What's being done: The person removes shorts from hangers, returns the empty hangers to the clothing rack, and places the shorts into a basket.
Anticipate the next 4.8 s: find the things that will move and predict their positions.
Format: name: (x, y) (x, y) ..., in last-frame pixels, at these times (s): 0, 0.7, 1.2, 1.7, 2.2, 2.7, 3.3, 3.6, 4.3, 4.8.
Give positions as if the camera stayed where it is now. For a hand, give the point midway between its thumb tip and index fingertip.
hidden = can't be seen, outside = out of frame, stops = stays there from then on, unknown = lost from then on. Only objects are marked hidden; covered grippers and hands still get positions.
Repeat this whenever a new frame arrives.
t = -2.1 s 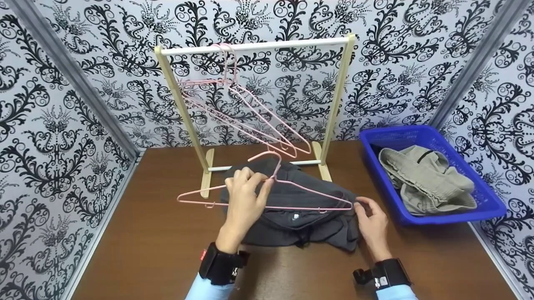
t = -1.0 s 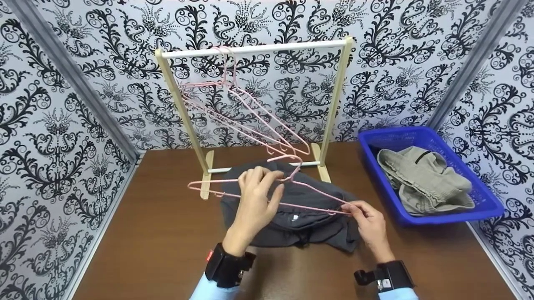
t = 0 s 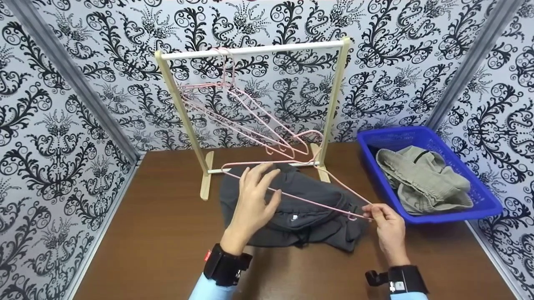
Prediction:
pink wire hanger: (305, 182) (314, 176) (317, 162) (318, 152) (315, 138) (309, 121) (302, 102) (297, 98) (296, 106) (300, 105)
left hand: (281, 182) (272, 177) (269, 176) (267, 176) (265, 175) (264, 172) (263, 170) (264, 171) (266, 174) (265, 178)
right hand: (371, 209) (380, 208) (381, 200) (381, 189) (378, 174) (377, 158) (372, 139) (369, 134) (363, 137) (371, 144)

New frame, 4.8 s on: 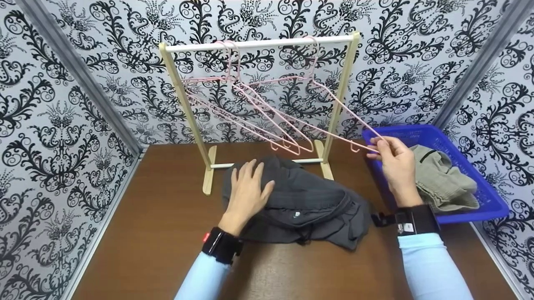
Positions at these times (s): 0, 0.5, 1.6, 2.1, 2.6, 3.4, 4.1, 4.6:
left hand: (268, 174) (268, 177) (270, 183) (269, 185) (269, 187) (271, 200) (269, 206) (268, 206)
right hand: (378, 143) (377, 167) (341, 204) (327, 216) (313, 217) (300, 209) (297, 198) (290, 201)

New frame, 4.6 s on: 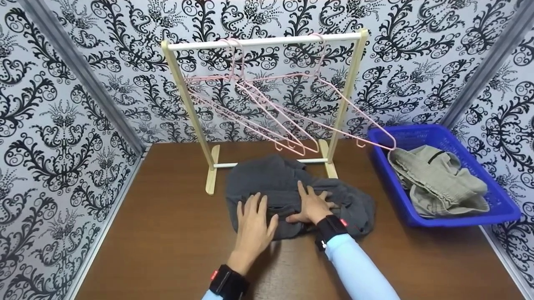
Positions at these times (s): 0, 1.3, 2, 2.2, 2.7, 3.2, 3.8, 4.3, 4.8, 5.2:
dark gray shorts: (299, 199) (318, 204) (323, 208) (321, 209) (320, 211) (329, 211) (338, 208) (354, 199) (375, 191) (395, 181)
left hand: (272, 208) (273, 209) (277, 209) (279, 208) (289, 208) (300, 208) (310, 209) (313, 208) (315, 205) (317, 203)
right hand: (294, 202) (328, 212) (342, 210) (345, 208) (341, 204) (349, 202) (362, 199) (383, 193) (406, 187) (428, 180)

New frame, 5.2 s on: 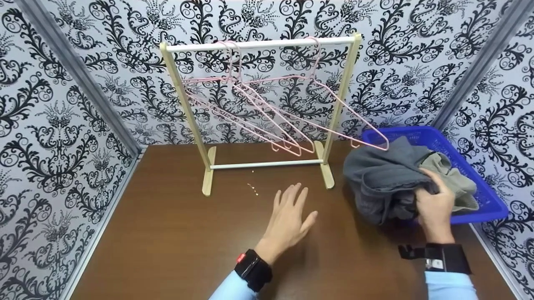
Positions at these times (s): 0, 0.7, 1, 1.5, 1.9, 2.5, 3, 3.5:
dark gray shorts: (389, 180) (416, 168) (425, 166) (421, 167) (417, 168) (417, 170) (417, 172) hidden
right hand: (420, 179) (448, 163) (456, 160) (450, 166) (440, 174) (432, 187) (429, 191) unknown

